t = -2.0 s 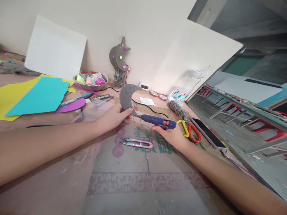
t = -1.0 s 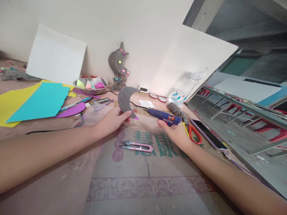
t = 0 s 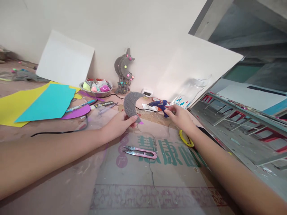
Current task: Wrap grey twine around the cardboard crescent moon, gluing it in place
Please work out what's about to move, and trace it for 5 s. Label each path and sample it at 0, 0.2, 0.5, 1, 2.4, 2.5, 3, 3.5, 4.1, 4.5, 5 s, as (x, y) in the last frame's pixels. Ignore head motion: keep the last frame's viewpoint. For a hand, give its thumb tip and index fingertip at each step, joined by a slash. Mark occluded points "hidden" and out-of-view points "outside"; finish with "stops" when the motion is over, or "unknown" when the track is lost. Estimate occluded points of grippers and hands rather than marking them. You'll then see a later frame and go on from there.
grey twine-wrapped crescent moon: (130, 103) (128, 102) (130, 104) (136, 110) (139, 110) (139, 108) (142, 109) (142, 110) (140, 109) (142, 110) (141, 112)
left hand: (138, 116)/(136, 122) (137, 115)/(136, 121) (138, 117)/(136, 123) (139, 122)/(137, 105) (144, 128)/(142, 122) (145, 129)/(143, 122) (146, 133)/(144, 126) (143, 133)/(144, 125) (145, 132)/(145, 124) (143, 131)/(146, 124) (142, 122)/(142, 128)
right hand: (164, 110)/(166, 112) (153, 121)/(157, 124) (141, 139)/(143, 133) (148, 130)/(147, 132) (152, 129)/(151, 132) (152, 130)/(151, 132) (154, 128)/(152, 130) (153, 130)/(151, 132) (151, 130)/(149, 132) (155, 129)/(151, 123) (148, 133)/(145, 131)

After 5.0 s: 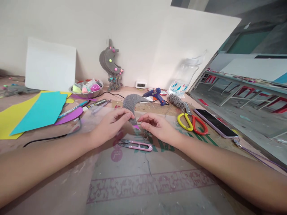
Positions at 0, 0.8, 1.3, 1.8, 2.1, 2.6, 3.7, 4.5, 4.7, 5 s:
left hand: (131, 113)/(133, 120) (136, 123)/(134, 116) (137, 122)/(134, 116) (135, 118)/(133, 115) (130, 113)/(133, 115) (130, 117)/(133, 113) (136, 121)/(131, 114) (136, 121)/(130, 117) stops
right hand: (140, 124)/(138, 122) (142, 120)/(142, 123) (143, 121)/(143, 124) (143, 120)/(142, 124) (147, 115)/(142, 113) (140, 124)/(140, 123) (143, 122)/(144, 125) stops

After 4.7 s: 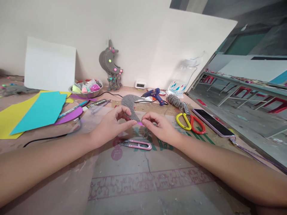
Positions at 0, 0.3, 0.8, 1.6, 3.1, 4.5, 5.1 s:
grey twine-wrapped crescent moon: (128, 103) (127, 102) (127, 100) (125, 100) hidden (129, 120) (129, 122)
left hand: (135, 121)/(129, 116) (135, 120)/(128, 116) (129, 112)/(132, 114) (133, 112)/(133, 110) unknown
right hand: (142, 120)/(143, 124) (143, 121)/(143, 124) (143, 118)/(138, 117) (143, 122)/(143, 123) (173, 112)/(171, 114) (163, 107)/(160, 108) (162, 103)/(164, 114)

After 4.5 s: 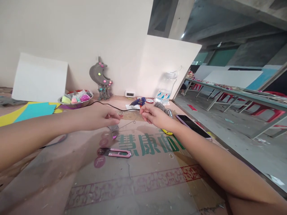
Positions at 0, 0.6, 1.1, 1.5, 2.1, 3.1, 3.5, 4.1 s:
grey twine-wrapped crescent moon: (113, 127) (113, 130) (113, 131) (112, 133) (112, 133) (112, 133) (111, 127) (109, 117)
left hand: (123, 120)/(123, 118) (132, 122)/(130, 126) (131, 125)/(128, 132) (129, 124)/(129, 127) (123, 129)/(130, 125) (126, 118)/(121, 129) (115, 130)/(121, 124) (106, 119)/(108, 117)
right hand: (144, 114)/(142, 115) (141, 112)/(144, 120) (131, 127)/(133, 134) (127, 128)/(127, 130) (138, 115)/(138, 118) (131, 130)/(139, 126) (140, 116)/(144, 116) (140, 128)/(140, 129)

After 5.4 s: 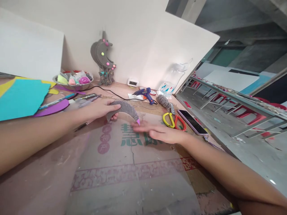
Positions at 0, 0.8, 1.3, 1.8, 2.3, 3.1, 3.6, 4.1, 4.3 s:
grey twine-wrapped crescent moon: (123, 106) (119, 99) (120, 99) (121, 93) (117, 97) (114, 95) stops
blue hot glue gun: (144, 92) (144, 92) (144, 92) (144, 92) (144, 92) (144, 92) (144, 92) (147, 89) (151, 86)
left hand: (124, 107)/(120, 113) (116, 97)/(114, 103) (117, 97)/(115, 104) (120, 93)/(116, 100) (125, 107)/(118, 117) (121, 102)/(115, 114) (119, 100)/(114, 111) (120, 101)/(115, 113) (120, 103)/(115, 112)
right hand: (151, 136)/(135, 135) (149, 131)/(139, 121) (163, 150)/(150, 133) (130, 106)/(129, 109) (128, 112)/(128, 119) (149, 103)/(150, 105) (145, 98)/(146, 93) (144, 92)/(144, 92) (146, 91)/(146, 92)

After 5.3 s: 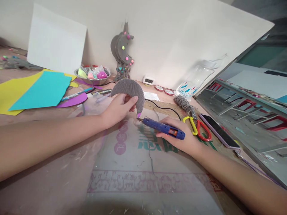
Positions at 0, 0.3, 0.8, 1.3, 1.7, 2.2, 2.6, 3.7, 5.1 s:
grey twine-wrapped crescent moon: (131, 87) (127, 84) (128, 84) (126, 83) (129, 85) stops
blue hot glue gun: (162, 127) (167, 122) (170, 122) (169, 117) (166, 121) (165, 123) (164, 123) (163, 122) (166, 121)
left hand: (138, 96)/(135, 108) (134, 91)/(133, 104) (136, 93)/(134, 106) (135, 91)/(134, 105) (137, 94)/(135, 107) stops
right hand: (157, 135)/(160, 129) (159, 128)/(161, 126) (161, 129)/(162, 125) (163, 126)/(162, 117) (158, 128)/(159, 124) (157, 130)/(162, 129) (156, 130)/(164, 129) (157, 129)/(163, 128) (159, 126)/(163, 126)

